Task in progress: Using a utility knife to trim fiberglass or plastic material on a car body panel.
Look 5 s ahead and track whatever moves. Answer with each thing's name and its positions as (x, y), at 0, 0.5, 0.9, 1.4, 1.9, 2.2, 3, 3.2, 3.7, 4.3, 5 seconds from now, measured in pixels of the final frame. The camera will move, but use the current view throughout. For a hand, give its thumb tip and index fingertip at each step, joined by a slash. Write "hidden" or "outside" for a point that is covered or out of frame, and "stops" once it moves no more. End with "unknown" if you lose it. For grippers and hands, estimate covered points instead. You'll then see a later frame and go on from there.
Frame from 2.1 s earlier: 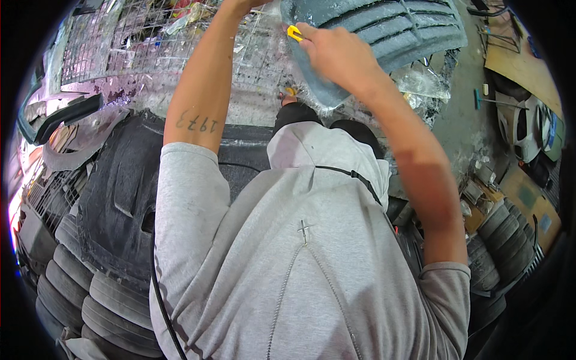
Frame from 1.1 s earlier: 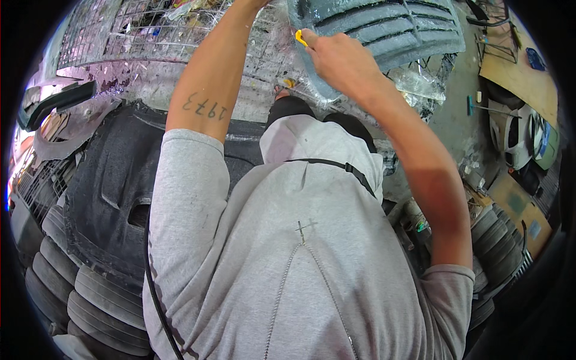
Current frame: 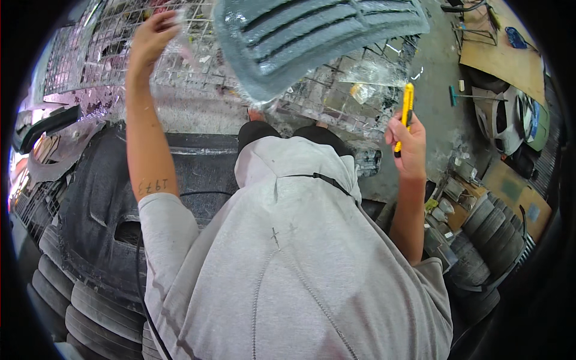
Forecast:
yellow utility knife: (407, 108) (425, 148) (426, 167) (388, 81) (230, 24) (231, 29) (236, 35) (242, 84) (240, 57) (254, 89) (294, 97)
white fiberglass trimming: (183, 31) (386, 75) (370, 76) hidden hidden hidden hidden hidden hidden hidden hidden
left hand: (178, 23)/(176, 15) (376, 77)/(401, 63) (361, 72)/(366, 69) (331, 80)/(335, 68) (191, 9)/(195, 6) (251, 3)/(235, 10) (249, 2)/(237, 8) (248, 3)/(235, 10) (248, 1)/(240, 7) outside/(234, 10) (243, 88)/(242, 86)
right hand: (393, 121)/(394, 119) (416, 150)/(416, 148) (419, 165)/(419, 163) (392, 91)/(384, 79) (234, 30)/(229, 15) (241, 34)/(236, 24) (247, 42)/(241, 30) (256, 90)/(252, 79) (263, 68)/(249, 53) (280, 103)/(264, 84) (315, 119)/(301, 95)

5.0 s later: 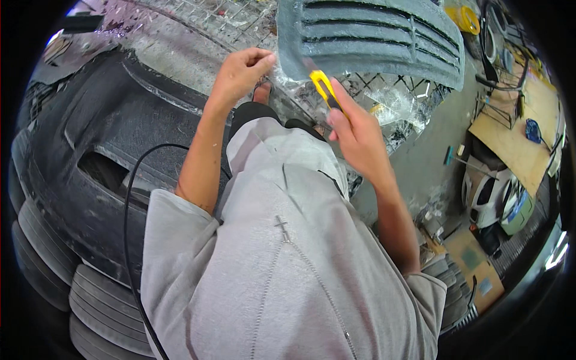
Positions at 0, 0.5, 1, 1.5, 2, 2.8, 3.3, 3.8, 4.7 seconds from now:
yellow utility knife: (324, 88) (292, 52) (293, 62) (292, 84) (291, 71) (313, 94) (424, 119) (430, 176) (369, 80)
left hand: (275, 59)/(273, 57) (266, 28)/(261, 27) (291, 28)/(277, 23) (281, 29)/(274, 19) (265, 62)/(266, 62) (269, 70)/(267, 71) (375, 113)/(366, 91) (393, 101)/(392, 80) (319, 90)/(313, 84)
right hand: (335, 117)/(331, 89) (305, 69)/(303, 57) (307, 81)/(309, 69) (310, 111)/(307, 95) (303, 93)/(302, 78) (328, 118)/(317, 97) (420, 137)/(429, 116) (423, 186)/(435, 178) (394, 108)/(385, 81)

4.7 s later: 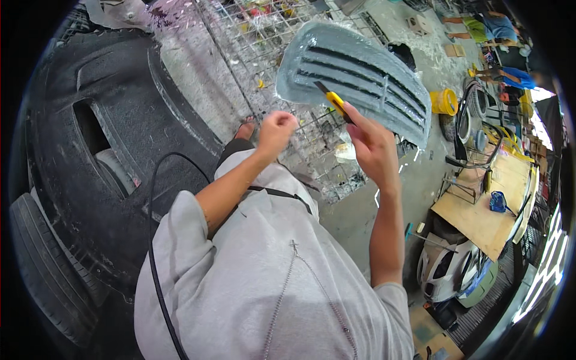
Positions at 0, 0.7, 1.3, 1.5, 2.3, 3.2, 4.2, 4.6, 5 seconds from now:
yellow utility knife: (337, 102) (287, 95) (290, 103) (288, 99) (422, 183) (342, 169) (346, 169) (343, 161) (364, 156)
left hand: (296, 121)/(292, 118) (274, 99)/(273, 99) (273, 98)/(271, 100) (270, 96)/(268, 99) (316, 142)/(314, 140) (330, 146)/(328, 138) (330, 156)/(327, 146) (316, 140)/(311, 133) (227, 145)/(229, 145)
right hand: (353, 128)/(349, 103) (304, 112)/(295, 94) (314, 123)/(294, 105) (314, 116)/(297, 101) (417, 197)/(428, 183) (340, 181)/(347, 169) (350, 183)/(352, 171) (348, 174)/(347, 162) (372, 168)/(372, 154)

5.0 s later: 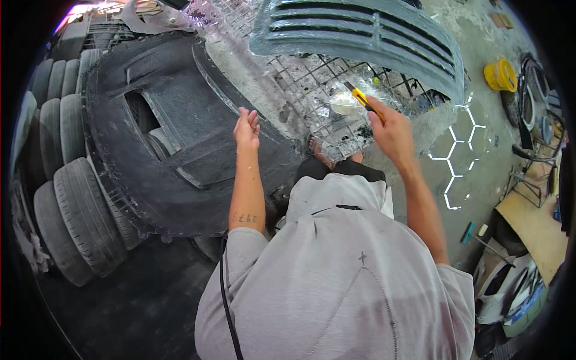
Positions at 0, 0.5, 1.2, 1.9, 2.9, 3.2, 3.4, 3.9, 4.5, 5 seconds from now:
yellow utility knife: (361, 97) (263, 55) hidden hidden (303, 52) (330, 45) (351, 41) (408, 37) (477, 183) (449, 162)
left hand: (239, 107)/(247, 109) (249, 62)/(245, 58) (246, 49)/(249, 49) (241, 59)/(248, 56) (250, 45)/(248, 44) (257, 44)/(256, 45) (257, 43)/(256, 45) (275, 54)/(274, 55) (241, 160)/(251, 160) (280, 195)/(288, 198)
right hand: (374, 111)/(372, 94) (283, 49)/(279, 52) (272, 46)/(271, 48) (297, 36)/(287, 39) (323, 42)/(310, 46) (297, 33)/(286, 44) (305, 33)/(295, 42) (434, 49)/(415, 33) (477, 181)/(475, 187) (450, 164)/(447, 174)

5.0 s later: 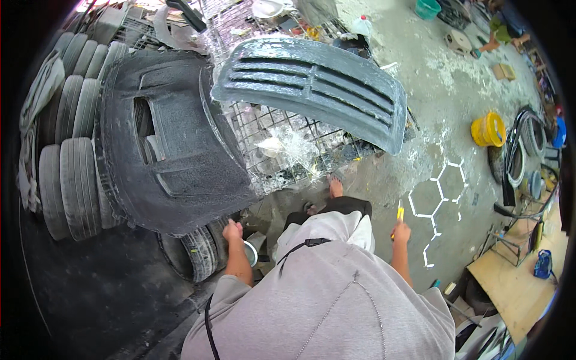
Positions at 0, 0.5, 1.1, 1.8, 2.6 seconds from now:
yellow utility knife: (400, 214) (403, 232) (402, 174) (404, 211) (412, 155)
left hand: (229, 217)/(235, 222) (243, 239)/(243, 235) (227, 237)/(230, 241) (223, 145)/(220, 140) (176, 141)/(173, 139)
right hand: (399, 217)/(395, 226) (401, 233)/(396, 239) (397, 177)/(393, 181) (403, 217)/(406, 215) (411, 161)/(406, 164)

